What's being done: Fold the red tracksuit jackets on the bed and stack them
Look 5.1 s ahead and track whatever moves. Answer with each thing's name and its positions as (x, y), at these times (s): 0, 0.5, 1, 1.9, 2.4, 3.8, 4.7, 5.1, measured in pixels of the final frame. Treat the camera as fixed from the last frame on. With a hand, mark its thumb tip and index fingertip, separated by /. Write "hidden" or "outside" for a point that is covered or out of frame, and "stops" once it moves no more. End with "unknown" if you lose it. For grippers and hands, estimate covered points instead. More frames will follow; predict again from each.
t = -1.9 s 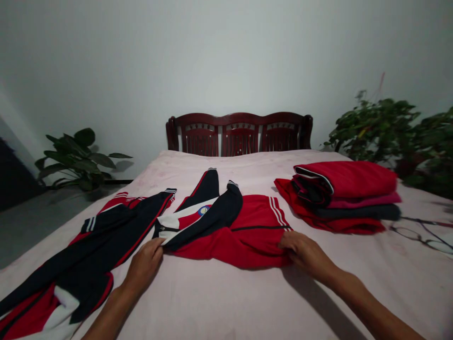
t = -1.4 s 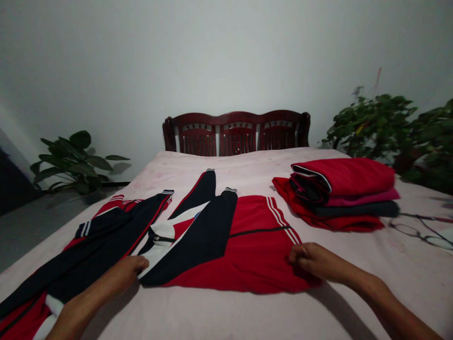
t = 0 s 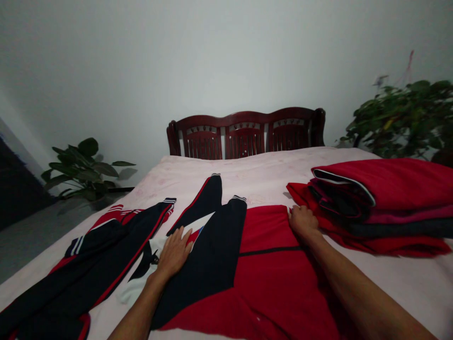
left hand: (191, 242)/(191, 230) (186, 260)/(184, 245) (178, 271)/(174, 264) (160, 260)/(159, 262) (165, 268)/(168, 254) (149, 287)/(164, 271) (141, 291)/(148, 289) (132, 299)/(142, 294)
right hand: (291, 211)/(293, 209) (275, 256)/(275, 238) (308, 314)/(298, 290) (300, 256)/(298, 247) (294, 255)/(286, 243) (295, 225)/(291, 223) (338, 294)/(321, 283) (347, 292)/(322, 276)

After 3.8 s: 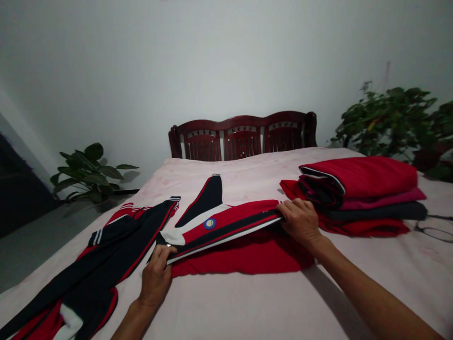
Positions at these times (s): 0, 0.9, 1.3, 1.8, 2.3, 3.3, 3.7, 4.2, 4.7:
left hand: (166, 263)/(177, 251) (159, 267)/(164, 266) (151, 274)/(159, 272) (202, 262)/(204, 245) (197, 264)/(198, 248) (197, 264)/(198, 248) unknown
right hand: (283, 212)/(280, 210) (317, 263)/(304, 256) (324, 262)/(305, 252) (282, 250)/(279, 235) (296, 244)/(293, 233) stops

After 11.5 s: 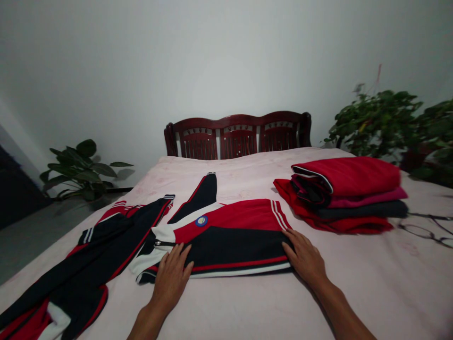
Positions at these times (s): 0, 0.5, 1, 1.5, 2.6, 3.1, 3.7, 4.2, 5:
left hand: (189, 262)/(190, 246) (189, 262)/(190, 246) (189, 262)/(190, 246) (188, 264)/(190, 247) (177, 257)/(183, 249) (183, 217)/(175, 214) (182, 202)/(181, 203) (187, 214)/(186, 218) (180, 222)/(185, 222)
right hand: (285, 241)/(283, 231) (285, 241)/(282, 231) (285, 241)/(282, 231) (285, 243)/(283, 230) (282, 268)/(271, 251) (248, 203)/(249, 202) (252, 203)/(250, 205) (256, 219)/(249, 218) (211, 207)/(212, 208)

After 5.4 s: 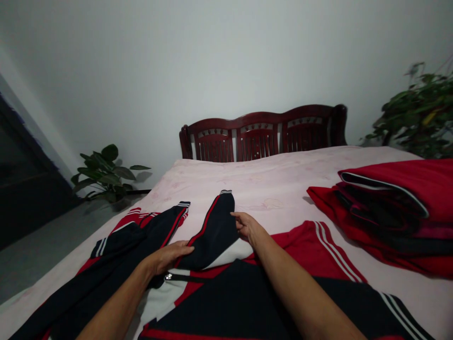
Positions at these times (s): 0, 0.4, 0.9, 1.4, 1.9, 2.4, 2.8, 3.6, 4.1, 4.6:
red and navy tracksuit jacket: (246, 280) (251, 285) (252, 293) (256, 296) (253, 288) (251, 283) (257, 286) stops
left hand: (196, 248)/(202, 248) (196, 260)/(202, 259) (189, 270)/(193, 271) (200, 262)/(191, 270) (201, 253)/(190, 261) (196, 246)/(193, 254) (228, 269)/(227, 250) (212, 277)/(209, 257) (201, 287)/(198, 268) (212, 289)/(212, 286)
right hand: (230, 204)/(226, 206) (263, 217)/(253, 216) (305, 232)/(303, 220) (322, 229)/(316, 219) (324, 242)/(323, 236) unknown

